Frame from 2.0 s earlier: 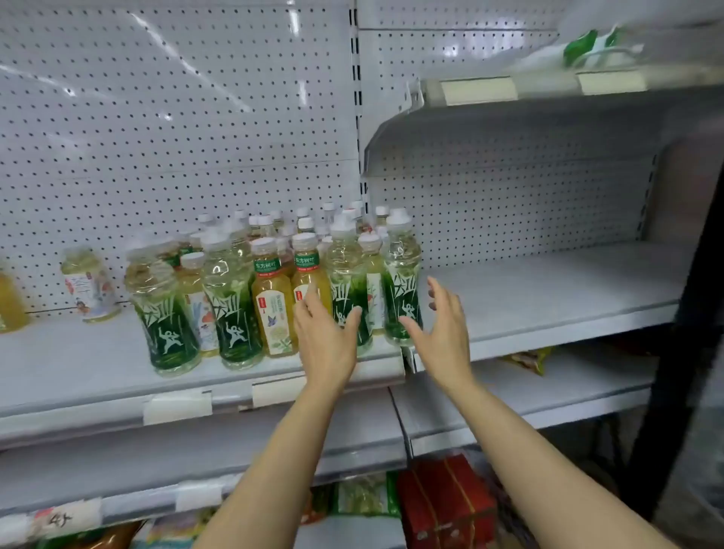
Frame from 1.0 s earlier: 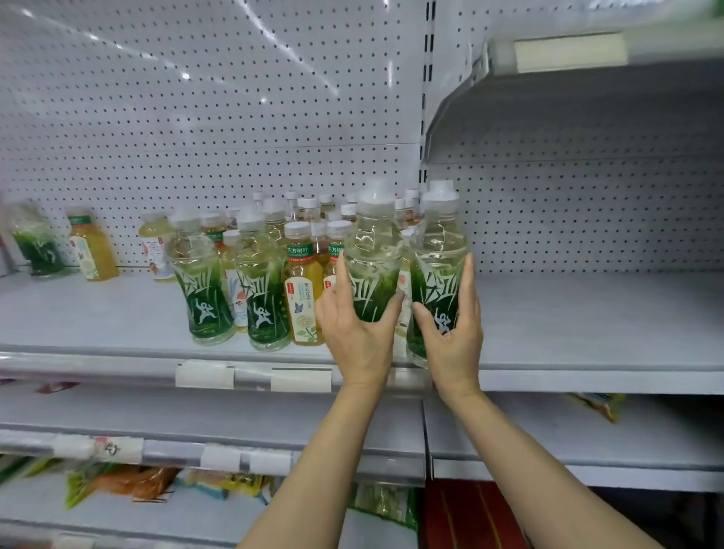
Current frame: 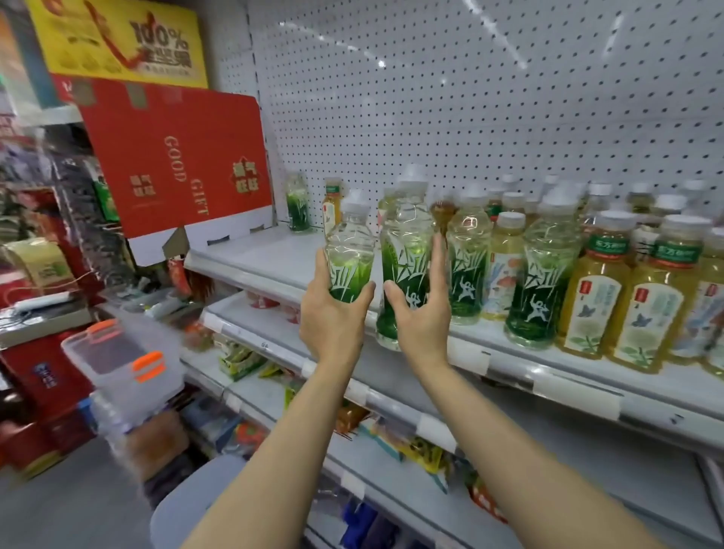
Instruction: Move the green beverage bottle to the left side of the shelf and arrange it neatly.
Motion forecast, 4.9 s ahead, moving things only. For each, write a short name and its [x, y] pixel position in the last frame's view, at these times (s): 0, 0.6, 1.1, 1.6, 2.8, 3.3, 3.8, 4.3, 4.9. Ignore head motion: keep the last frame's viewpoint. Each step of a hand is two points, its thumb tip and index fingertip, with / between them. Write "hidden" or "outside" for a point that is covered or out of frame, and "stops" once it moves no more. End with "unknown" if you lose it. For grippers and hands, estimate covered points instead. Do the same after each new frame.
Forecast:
green sports drink bottle: [350, 263] [268, 218] [269, 207] [254, 207] [278, 206] stops
green sports drink bottle: [408, 258] [311, 217] [304, 207] [300, 207] [314, 207] [303, 203] stops
left hand: [374, 277]/[320, 243] [283, 230]/[245, 203] [283, 212]/[249, 193] [267, 209]/[238, 196] [284, 217]/[270, 199] [282, 218]/[265, 200] [279, 241]/[279, 231] [315, 283]/[322, 269] [435, 292]/[438, 264]
right hand: [386, 279]/[436, 232] [294, 236]/[327, 201] [289, 220]/[318, 190] [286, 218]/[311, 189] [300, 214]/[320, 209] [295, 215]/[308, 208] [293, 238]/[305, 229] [338, 301]/[355, 291] [489, 340]/[516, 331]

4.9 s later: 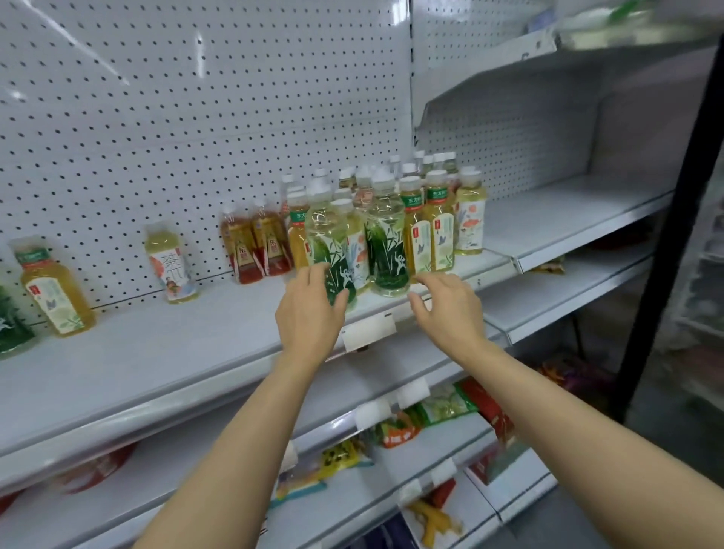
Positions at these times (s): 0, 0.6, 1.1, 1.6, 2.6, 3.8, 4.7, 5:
green sports drink bottle: [328, 243] [328, 241] [328, 242] [329, 251] [111, 303] outside outside outside
green sports drink bottle: [387, 234] [387, 234] [379, 224] [370, 241] [204, 266] outside outside outside
left hand: [345, 287]/[326, 264] [356, 260]/[302, 252] [344, 252]/[302, 239] [341, 264]/[296, 250] [139, 318]/[52, 306] outside outside outside
right hand: [415, 293]/[419, 277] [433, 261]/[431, 242] [365, 258]/[409, 215] [362, 255]/[391, 233] [173, 283]/[229, 224] outside outside/[3, 320] [63, 308]/[75, 291]

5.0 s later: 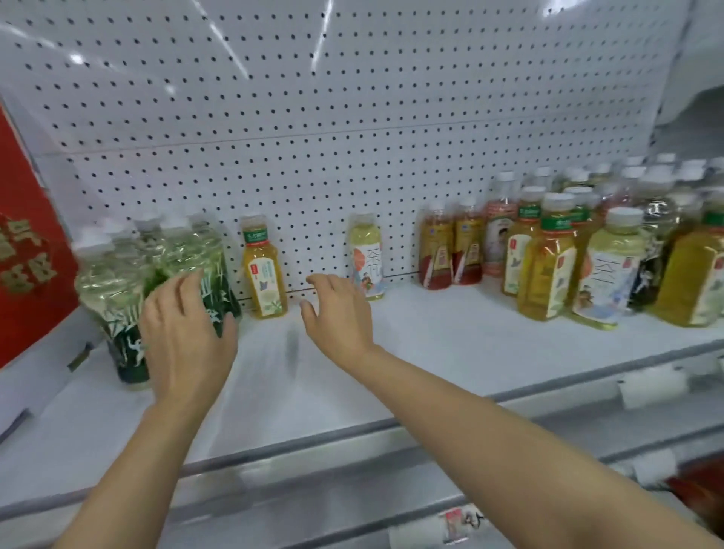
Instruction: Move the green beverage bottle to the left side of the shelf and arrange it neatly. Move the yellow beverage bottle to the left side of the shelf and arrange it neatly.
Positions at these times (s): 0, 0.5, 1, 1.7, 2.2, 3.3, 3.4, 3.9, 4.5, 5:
green sports drink bottle: [653, 240] [653, 240] [653, 240] [649, 236] outside [540, 323] [504, 328] [310, 355] [188, 328] [187, 313]
yellow tea bottle with green neck band: outside outside outside outside outside outside [708, 262] [474, 291] [336, 309] [300, 299]
left hand: [226, 316]/[191, 275] [520, 303]/[501, 262] [697, 200]/[656, 168] [669, 233]/[637, 216] outside/[722, 46] [597, 297]/[554, 283] [554, 306]/[524, 287] [365, 329]/[301, 318] [213, 297]/[141, 286] [229, 358]/[182, 352]
right hand: [305, 298]/[312, 280] [597, 309]/[597, 291] outside outside [713, 276]/outside outside [711, 294]/[705, 263] [464, 322]/[484, 275] [318, 331]/[350, 289] [285, 324]/[316, 288]

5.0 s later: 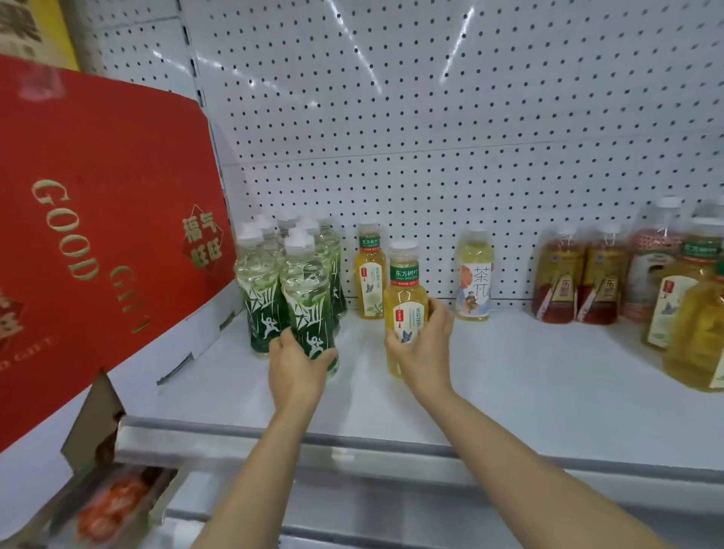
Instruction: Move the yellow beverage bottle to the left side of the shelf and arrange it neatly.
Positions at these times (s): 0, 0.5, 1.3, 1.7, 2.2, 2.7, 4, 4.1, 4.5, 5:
yellow tea bottle with green neck band: [406, 309] [404, 284] [403, 273] [399, 266] stops
yellow tea bottle with green neck band: [701, 328] [701, 328] [701, 328] [701, 328] [701, 328] [721, 311] [677, 312] [665, 314] [520, 331] [404, 347]
yellow tea bottle with green neck band: outside outside outside outside outside outside outside outside outside [524, 357]
left hand: [336, 350]/[300, 336] [326, 337]/[292, 325] [322, 331]/[282, 298] [435, 333]/[400, 305] outside/[657, 351] outside outside/[682, 296] [717, 314]/[662, 294] [546, 335]/[512, 308] [414, 347]/[402, 323]
right hand: [388, 330]/[423, 300] [390, 303]/[413, 290] [409, 302]/[427, 294] [499, 320]/[502, 300] outside outside outside outside [711, 416]/outside [476, 390]/[533, 331]

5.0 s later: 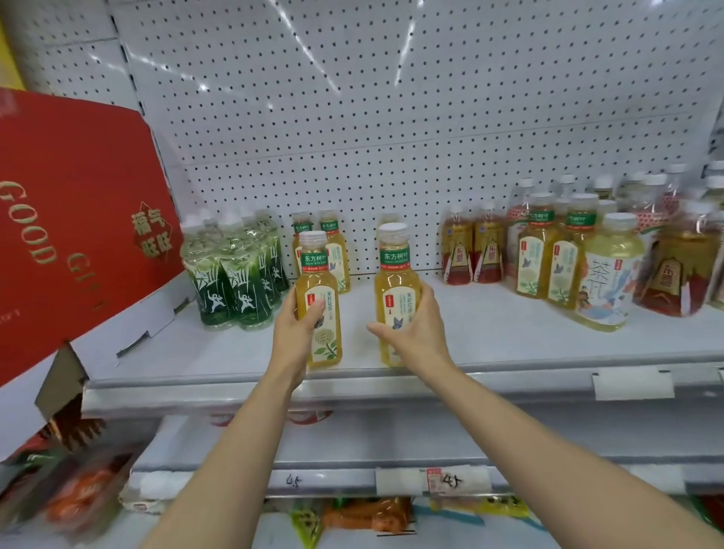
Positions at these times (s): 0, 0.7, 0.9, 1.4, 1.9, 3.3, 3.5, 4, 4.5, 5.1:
yellow tea bottle with green neck band: [318, 301] [307, 276] [305, 273] [303, 263] [302, 259] [303, 253] stops
yellow tea bottle with green neck band: [397, 295] [343, 270] [340, 267] [333, 259] stops
yellow tea bottle with green neck band: [535, 247] [535, 247] [535, 247] [535, 247] [535, 247] [535, 247] [535, 247] [537, 246] [505, 242] [420, 271]
yellow tea bottle with green neck band: [572, 252] [572, 252] [572, 252] [572, 252] [572, 252] [572, 252] [572, 252] [570, 250] [575, 198] [506, 247]
left hand: [323, 299]/[316, 283] [332, 299]/[295, 276] [330, 291]/[294, 283] [322, 287]/[285, 268] [321, 286]/[284, 266] [545, 238]/[515, 228] [548, 240]/[515, 235] [548, 260]/[531, 237] [516, 242]/[492, 233] [434, 264]/[390, 256]
right hand: [365, 323]/[409, 279] [326, 293]/[355, 261] [324, 288]/[349, 268] [319, 280]/[347, 263] [333, 287]/[355, 275] [621, 200]/[629, 180] [597, 190]/[610, 185] [563, 213]/[577, 200] [582, 144]/[589, 131] [507, 170]/[502, 160]

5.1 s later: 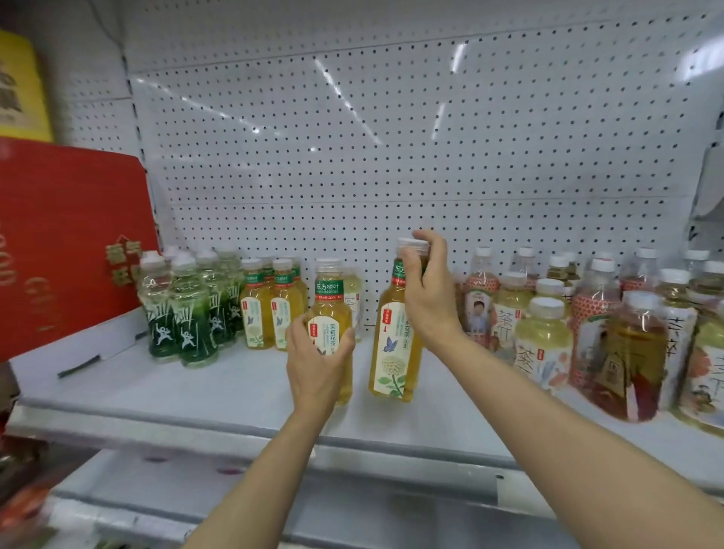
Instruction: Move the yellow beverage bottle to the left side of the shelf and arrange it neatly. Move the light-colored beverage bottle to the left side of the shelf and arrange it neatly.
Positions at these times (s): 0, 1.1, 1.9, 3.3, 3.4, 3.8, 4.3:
yellow tea bottle with green neck band: [329, 334] [235, 332] [252, 315] [258, 327] stops
yellow tea bottle with green neck band: [399, 323] [276, 337] [276, 316] [283, 320] stops
left hand: [349, 327]/[311, 314] [249, 353]/[226, 337] [263, 344]/[237, 328] [570, 422]/[517, 367] [568, 416]/[508, 360] [574, 374]/[525, 351] [578, 359]/[526, 349]
right hand: [408, 246]/[411, 235] [252, 345]/[296, 312] [263, 331]/[289, 318] outside outside outside [717, 314]/outside

